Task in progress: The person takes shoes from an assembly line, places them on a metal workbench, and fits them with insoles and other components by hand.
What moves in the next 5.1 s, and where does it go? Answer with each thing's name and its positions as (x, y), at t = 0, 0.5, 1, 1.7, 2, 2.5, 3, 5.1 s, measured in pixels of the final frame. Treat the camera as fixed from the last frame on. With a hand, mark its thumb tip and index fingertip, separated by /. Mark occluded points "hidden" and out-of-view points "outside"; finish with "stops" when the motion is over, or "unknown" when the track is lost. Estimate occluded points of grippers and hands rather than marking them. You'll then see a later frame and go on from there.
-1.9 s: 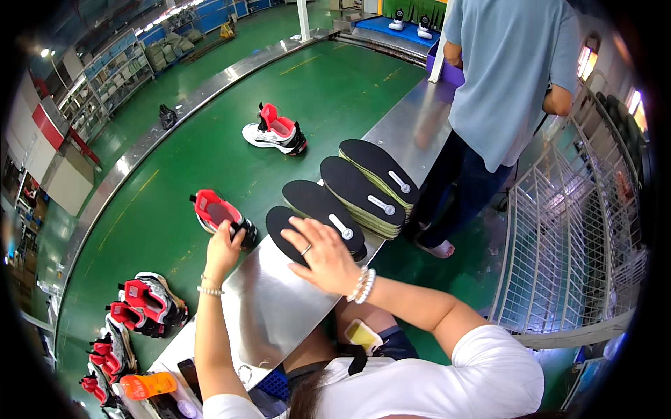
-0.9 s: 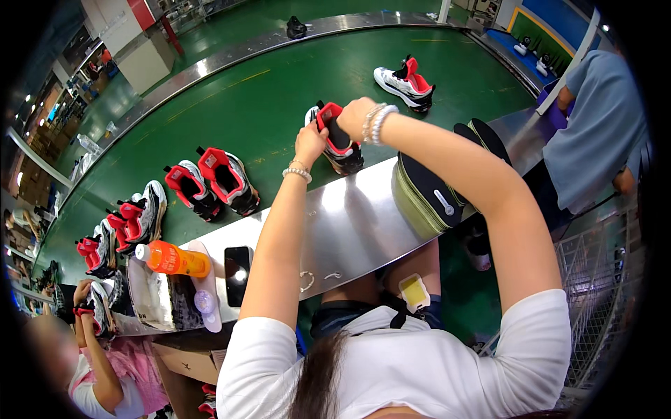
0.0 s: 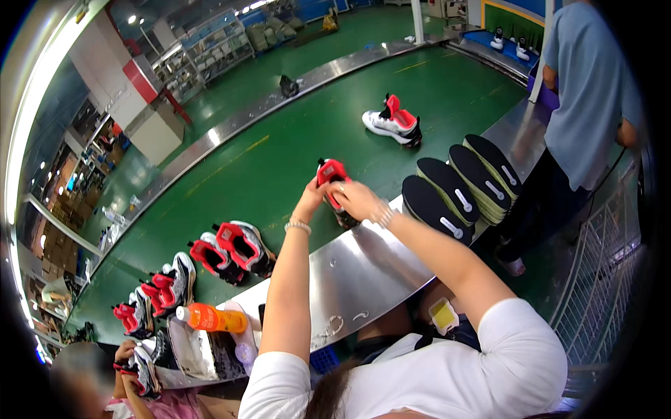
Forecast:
white, black and red sneaker: (335, 189) (327, 196) (320, 207) (334, 200) (330, 202) (335, 197) (331, 201) (319, 198)
white, black and red sneaker: (393, 124) (393, 124) (393, 124) (398, 124) (387, 130) (365, 178) (365, 178) (338, 187)
black insole with green underside: (447, 189) (447, 189) (447, 189) (447, 189) (447, 189) (458, 179) (456, 177) hidden
left hand: (328, 181)/(323, 172) (336, 195)/(340, 198) (325, 200)/(326, 206) (332, 204)/(330, 202) (340, 215)/(341, 213) (332, 191)/(314, 171) (308, 176)/(308, 174) (334, 189)/(329, 197)
right hand: (335, 195)/(333, 195) (411, 252)/(407, 258) (411, 252)/(408, 259) (418, 133)/(415, 117) (395, 139)/(397, 138) (453, 176)/(456, 159) (455, 192)/(460, 173) (335, 191)/(340, 189)

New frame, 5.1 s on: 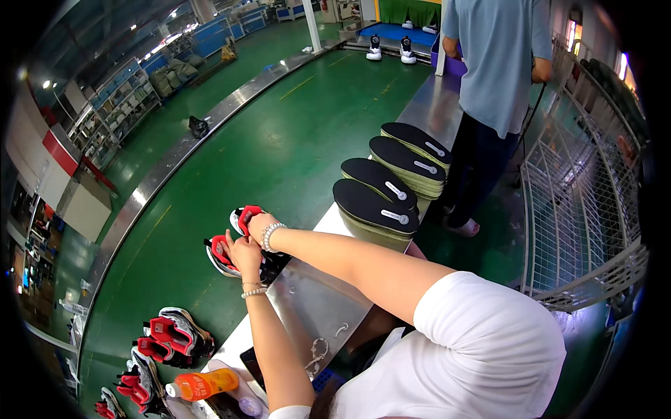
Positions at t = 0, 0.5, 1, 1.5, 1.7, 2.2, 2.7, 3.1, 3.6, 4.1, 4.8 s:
white, black and red sneaker: (254, 230) (256, 230) (259, 227) (266, 227) (240, 247) (245, 249) (240, 250) (241, 252) (228, 264) (222, 269) (222, 269)
left hand: (251, 234)/(250, 243) (246, 237)/(246, 244) (243, 228)/(236, 226) (256, 226)/(258, 226) (251, 246)/(249, 244) (240, 249)/(235, 251) (228, 241)/(217, 238) (213, 243)/(209, 242) (198, 248)/(196, 251) (174, 396)/(169, 392) outside
right hand: (253, 235)/(258, 231) (251, 236)/(254, 232) (271, 259)/(266, 249) (353, 274)/(352, 277) (351, 275)/(351, 278) (352, 271)/(354, 280) (353, 273)/(354, 279) (352, 276)/(354, 279) (350, 288)/(352, 287) (353, 297)/(355, 296) (355, 288)/(355, 288)

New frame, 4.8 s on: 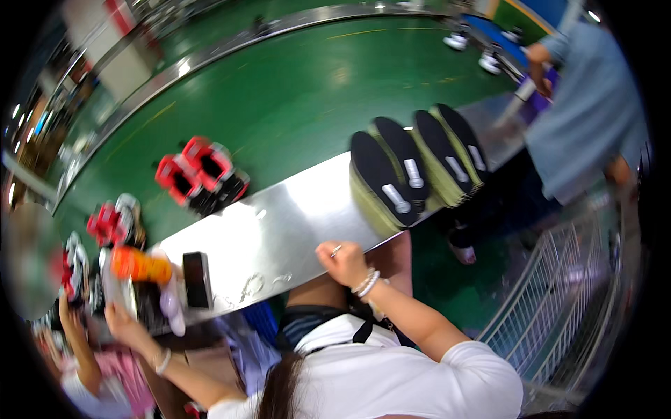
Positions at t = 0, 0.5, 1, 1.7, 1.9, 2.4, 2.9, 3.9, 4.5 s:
left hand: (117, 309)/(114, 306) (203, 210)/(206, 206) (237, 182)/(234, 182) (177, 185)/(191, 159) (177, 187)/(195, 153) (177, 187)/(211, 131) (173, 212)/(216, 110) (193, 166)/(240, 113) (190, 172)/(232, 113)
right hand: (318, 253)/(320, 253) (325, 247)/(328, 249) (326, 247)/(327, 250) (330, 247)/(331, 250) (330, 246)/(331, 250) (329, 233)/(328, 233) (295, 194)/(296, 186) (292, 227)/(292, 224) (282, 234)/(285, 230)

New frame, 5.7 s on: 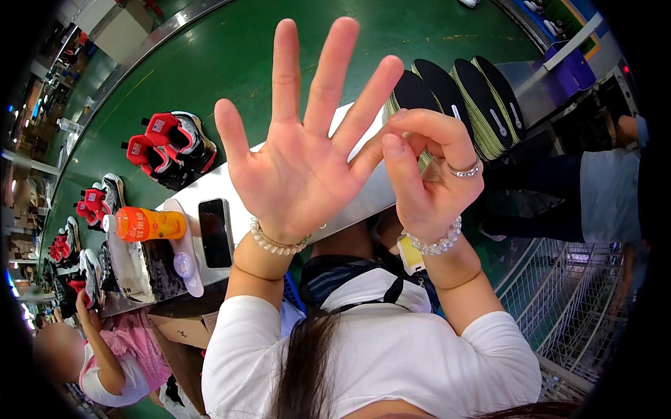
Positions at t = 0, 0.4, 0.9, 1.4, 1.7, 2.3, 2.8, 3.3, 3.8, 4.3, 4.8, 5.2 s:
left hand: (235, 96)/(295, 23) (228, 106)/(318, 29) (245, 117)/(348, 44) (286, 119)/(300, 143) (281, 117)/(309, 126) unknown
right hand: (387, 137)/(397, 122) (346, 131)/(350, 116) (362, 132)/(362, 130) (390, 154)/(391, 152) (389, 153)/(387, 153) (392, 161)/(394, 154) (482, 144)/(407, 81) unknown

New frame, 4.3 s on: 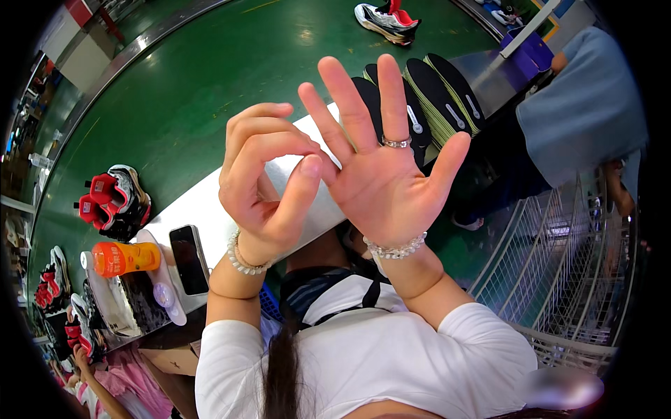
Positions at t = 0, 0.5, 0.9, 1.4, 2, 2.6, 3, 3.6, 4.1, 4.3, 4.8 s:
white, black and red sneaker: (386, 23) (386, 23) (386, 23) (386, 23) (386, 23) (370, 12) (361, 13) (275, 67) (274, 79) (270, 81) (271, 83)
white, black and red sneaker: hidden hidden hidden hidden (409, 4) (393, 13) (391, 17) (308, 60) stops
black insole with green underside: (367, 105) (367, 105) (367, 105) (367, 105) (367, 105) (367, 105) (367, 105) (367, 105) (376, 114) (371, 89) (270, 79)
left hand: (309, 160)/(308, 146) (322, 177)/(322, 171) (353, 196)/(349, 188) (326, 188)/(323, 192) (276, 109)/(273, 126) (276, 120)/(272, 135) (283, 117)/(277, 129) (303, 112)/(291, 83) (299, 102)/(285, 92) (277, 87)/(253, 75) (263, 80)/(258, 76)
right hand: (477, 134)/(387, 58) (463, 133)/(400, 159) (485, 156)/(400, 171) (412, 233)/(337, 169) (370, 33)/(373, 18) (387, 24)/(409, 14) (374, 20)/(377, 22) (346, 73)/(339, 48) (379, 144)/(380, 100) (380, 114)/(382, 73) (288, 84)/(292, 76)

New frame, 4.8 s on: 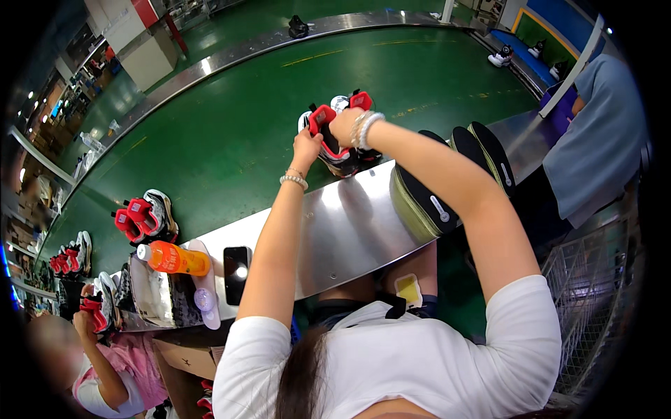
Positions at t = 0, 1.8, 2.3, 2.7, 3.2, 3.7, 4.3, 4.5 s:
white, black and red sneaker: (328, 140) (296, 146) (301, 144) (299, 151) (283, 149) stops
white, black and red sneaker: (359, 117) (359, 117) (359, 117) (359, 117) (359, 117) (359, 117) (324, 134) (331, 139)
black insole with green underside: (331, 140) hidden hidden (298, 151) stops
black insole with green underside: (440, 169) (440, 169) (440, 169) (440, 169) (440, 169) (433, 156) (443, 156) (418, 138)
left hand: (320, 134)/(316, 129) (311, 141)/(309, 140) (303, 128)/(299, 111) (289, 125)/(283, 119) (115, 282)/(111, 281) (142, 298)/(137, 299) (337, 154)/(330, 145) (350, 144)/(336, 139)
right hand: (343, 143)/(348, 136) (369, 231)/(363, 231) (372, 232)/(369, 235) (376, 232)/(371, 236) (388, 233)/(385, 234) (435, 174)/(446, 149) (448, 149)/(458, 140) (421, 135)/(426, 139)

